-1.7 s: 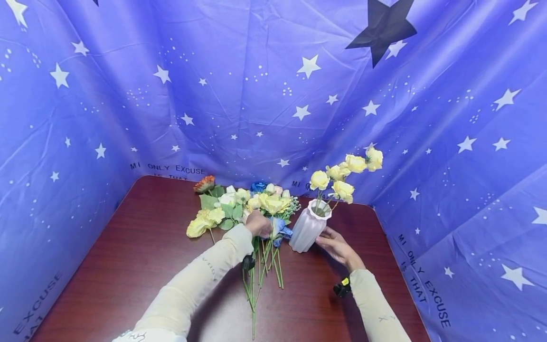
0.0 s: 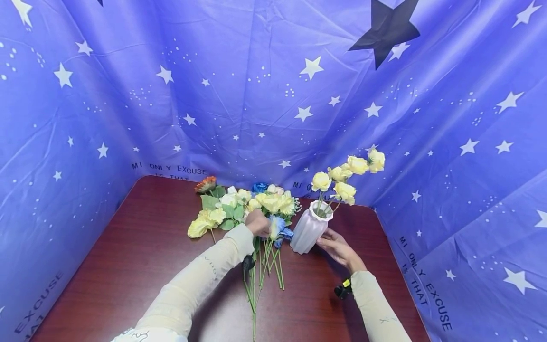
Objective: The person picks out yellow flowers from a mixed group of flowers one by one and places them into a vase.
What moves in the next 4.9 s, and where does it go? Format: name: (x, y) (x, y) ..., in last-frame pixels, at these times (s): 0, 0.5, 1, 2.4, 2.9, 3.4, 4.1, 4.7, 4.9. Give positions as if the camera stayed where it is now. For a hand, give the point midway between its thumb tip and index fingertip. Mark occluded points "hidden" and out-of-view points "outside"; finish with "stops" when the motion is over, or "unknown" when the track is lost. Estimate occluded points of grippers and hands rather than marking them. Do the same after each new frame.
ruffled yellow flower stem: (273, 203) (275, 200) (274, 195) (280, 179) (288, 175) (297, 167) (317, 149) (333, 144) (335, 146)
left hand: (274, 230) (271, 227) (273, 220) (280, 202) (284, 197) (290, 189) (311, 172) (328, 170) (331, 172)

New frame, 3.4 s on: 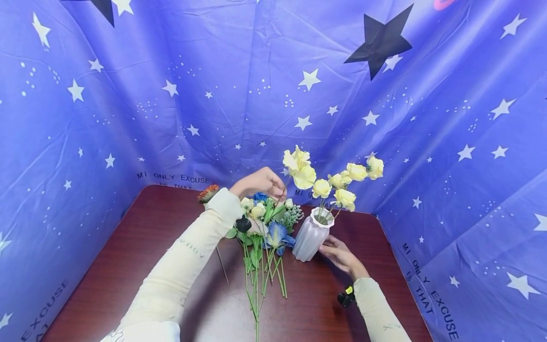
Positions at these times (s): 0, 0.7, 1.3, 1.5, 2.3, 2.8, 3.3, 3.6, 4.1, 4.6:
ruffled yellow flower stem: (297, 173) (316, 155) (330, 150) (332, 152) (337, 167) (337, 168) (337, 169) (336, 171) (336, 174) (333, 174)
left hand: (291, 195) (311, 179) (328, 176) (331, 178) (334, 190) (333, 192) (333, 194) (333, 197) stops

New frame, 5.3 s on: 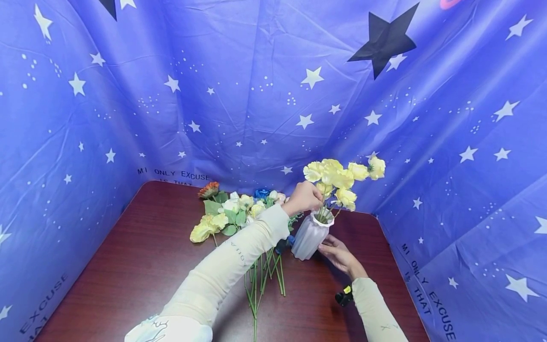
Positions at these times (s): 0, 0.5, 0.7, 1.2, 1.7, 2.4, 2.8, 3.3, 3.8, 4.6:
left hand: (328, 206) (327, 211) (325, 211) (331, 206) (325, 206) (324, 207) (319, 205) (312, 198) (286, 198) (261, 215)

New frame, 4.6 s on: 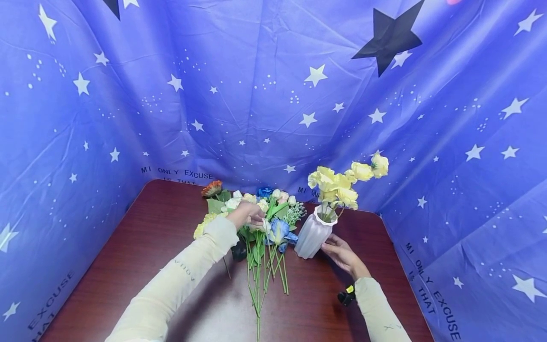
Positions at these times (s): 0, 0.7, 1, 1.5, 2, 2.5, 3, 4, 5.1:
yellow two-bloom rose stem: (257, 203) (257, 203) (257, 203) (257, 203) (257, 205) (256, 204) (257, 204) (266, 200) (286, 184)
left hand: (264, 213) (269, 226) (269, 228) (273, 233) (273, 234) (270, 234) (270, 230) (274, 232) (284, 215)

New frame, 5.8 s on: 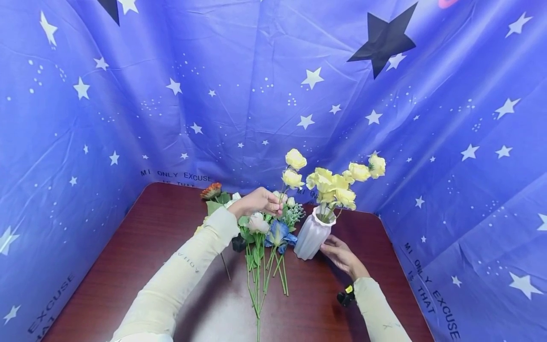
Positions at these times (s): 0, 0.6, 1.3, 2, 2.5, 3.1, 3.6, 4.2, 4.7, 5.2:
yellow two-bloom rose stem: (291, 177) (297, 159) (311, 140) (325, 145) (329, 152) (330, 159) (333, 161) (346, 169) (348, 171) (339, 175)
left hand: (289, 210) (296, 195) (315, 178) (334, 181) (336, 185) (338, 191) (337, 194) (341, 197) (340, 195) (335, 197)

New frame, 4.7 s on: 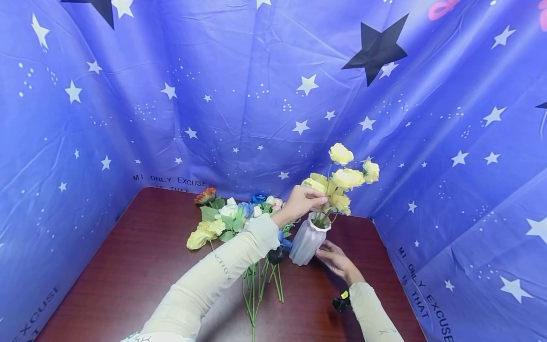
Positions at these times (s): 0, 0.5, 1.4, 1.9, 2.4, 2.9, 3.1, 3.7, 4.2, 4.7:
yellow two-bloom rose stem: (343, 176) (334, 179) (331, 186) (330, 187) (329, 189) (329, 190) (329, 191) (330, 193) (332, 194) (329, 202)
left hand: (335, 200) (330, 202) (327, 208) (327, 208) (323, 211) (325, 212) (325, 212) (321, 213) (321, 215) unknown

